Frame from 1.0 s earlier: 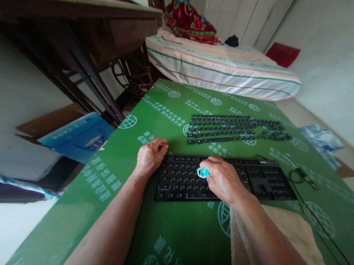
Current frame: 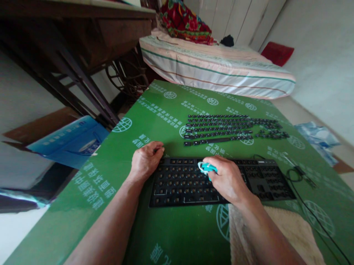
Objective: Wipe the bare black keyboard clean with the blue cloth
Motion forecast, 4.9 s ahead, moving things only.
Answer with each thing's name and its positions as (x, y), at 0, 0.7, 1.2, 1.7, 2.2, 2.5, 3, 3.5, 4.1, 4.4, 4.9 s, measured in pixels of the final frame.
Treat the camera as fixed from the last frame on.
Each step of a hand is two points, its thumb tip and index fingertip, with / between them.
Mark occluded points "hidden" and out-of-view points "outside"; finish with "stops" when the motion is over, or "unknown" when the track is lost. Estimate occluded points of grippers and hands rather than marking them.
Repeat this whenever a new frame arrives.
blue and white cloth: (206, 168) (199, 169) (197, 168) (202, 171) (202, 168) (206, 171) (203, 167) (202, 171) (207, 170) (206, 171) (209, 168)
right hand: (210, 170)/(199, 165) (207, 172)/(196, 167) (205, 171)/(197, 169) (209, 173)/(201, 173) (208, 171)/(201, 171) (214, 173)/(207, 174) (211, 170)/(204, 171) (211, 172)/(204, 173) (214, 171)/(207, 172) (214, 173)/(208, 175) (216, 169)/(209, 170)

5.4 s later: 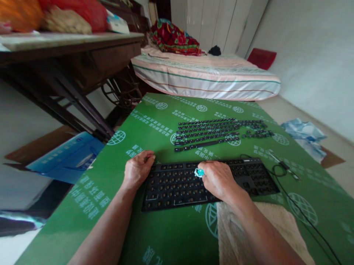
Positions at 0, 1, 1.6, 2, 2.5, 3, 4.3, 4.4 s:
blue and white cloth: (199, 173) (210, 174) (207, 172) (204, 170) (191, 176) (218, 165) (203, 162) (203, 162)
right hand: (207, 174)/(201, 175) (217, 177)/(212, 178) (210, 175)/(206, 174) (208, 174)/(205, 173) (199, 180)/(194, 179) (224, 169)/(216, 163) (206, 165)/(203, 163) (206, 164)/(205, 162)

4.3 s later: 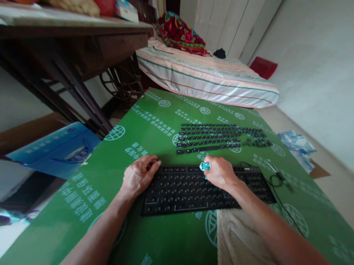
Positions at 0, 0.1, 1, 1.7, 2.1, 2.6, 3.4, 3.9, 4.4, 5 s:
blue and white cloth: (205, 166) (205, 166) (204, 170) (198, 168) (195, 169) (186, 171) (169, 170) (165, 170) (174, 170) (193, 168)
right hand: (208, 170)/(205, 167) (208, 169)/(206, 166) (207, 171)/(204, 171) (201, 171)/(199, 169) (199, 171)/(198, 172) (192, 174)/(190, 173) (174, 172)/(173, 172) (172, 172)/(169, 171) (182, 172)/(179, 173) (199, 171)/(196, 171)

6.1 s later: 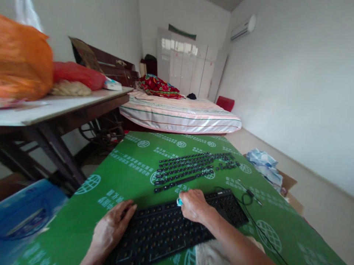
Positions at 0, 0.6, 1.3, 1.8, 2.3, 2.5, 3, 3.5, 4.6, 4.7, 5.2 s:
blue and white cloth: (180, 202) (180, 206) (183, 207) (183, 207) (181, 210) (173, 216) (177, 221) (186, 218) (191, 217) (192, 220) (190, 224)
right hand: (186, 205)/(183, 204) (187, 208)/(181, 208) (188, 210)/(184, 210) (188, 210)/(184, 209) (186, 213)/(181, 211) (178, 219)/(174, 217) (183, 226)/(179, 225) (192, 221)/(189, 220) (196, 221)/(194, 219) (196, 224)/(194, 222) (194, 228)/(191, 226)

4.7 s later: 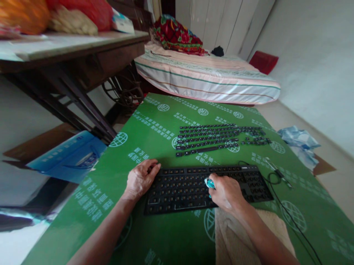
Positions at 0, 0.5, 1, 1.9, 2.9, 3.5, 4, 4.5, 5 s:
blue and white cloth: (210, 183) (207, 186) (205, 188) (186, 191) (176, 192) (158, 195) (154, 195) (184, 178) (168, 187)
right hand: (214, 187)/(211, 185) (211, 190)/(208, 187) (208, 192)/(206, 191) (191, 195)/(191, 197) (180, 195)/(180, 197) (162, 198)/(163, 198) (156, 198)/(159, 197) (186, 181)/(185, 184) (170, 189)/(172, 190)

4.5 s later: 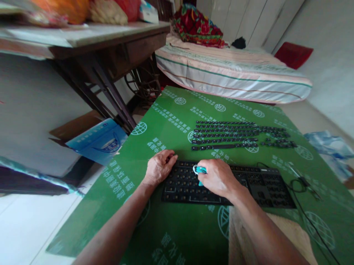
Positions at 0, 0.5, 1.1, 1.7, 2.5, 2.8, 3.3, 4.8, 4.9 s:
blue and white cloth: (200, 170) (183, 176) (168, 176) (189, 175) (193, 177) (199, 176) (206, 173) (210, 177) (215, 176)
right hand: (202, 173)/(200, 176) (186, 179)/(187, 180) (171, 178)/(173, 177) (194, 178)/(193, 178) (197, 180)/(196, 181) (203, 180)/(200, 181) (210, 176)/(201, 173) (216, 180)/(212, 182) (221, 179)/(215, 181)

